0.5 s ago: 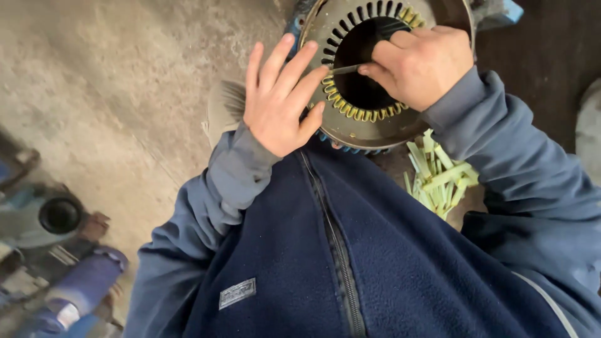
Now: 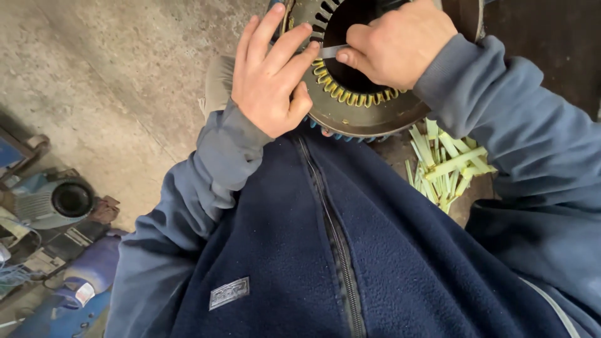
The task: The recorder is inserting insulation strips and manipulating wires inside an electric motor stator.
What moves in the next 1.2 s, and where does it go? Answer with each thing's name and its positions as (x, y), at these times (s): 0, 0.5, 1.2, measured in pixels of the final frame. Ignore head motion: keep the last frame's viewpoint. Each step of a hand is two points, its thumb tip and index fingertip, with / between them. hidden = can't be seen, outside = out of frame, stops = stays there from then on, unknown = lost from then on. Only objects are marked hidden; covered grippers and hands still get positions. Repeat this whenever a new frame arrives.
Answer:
right hand: (341, 55)/(370, 47) (349, 60)/(382, 52) (350, 66)/(372, 59)

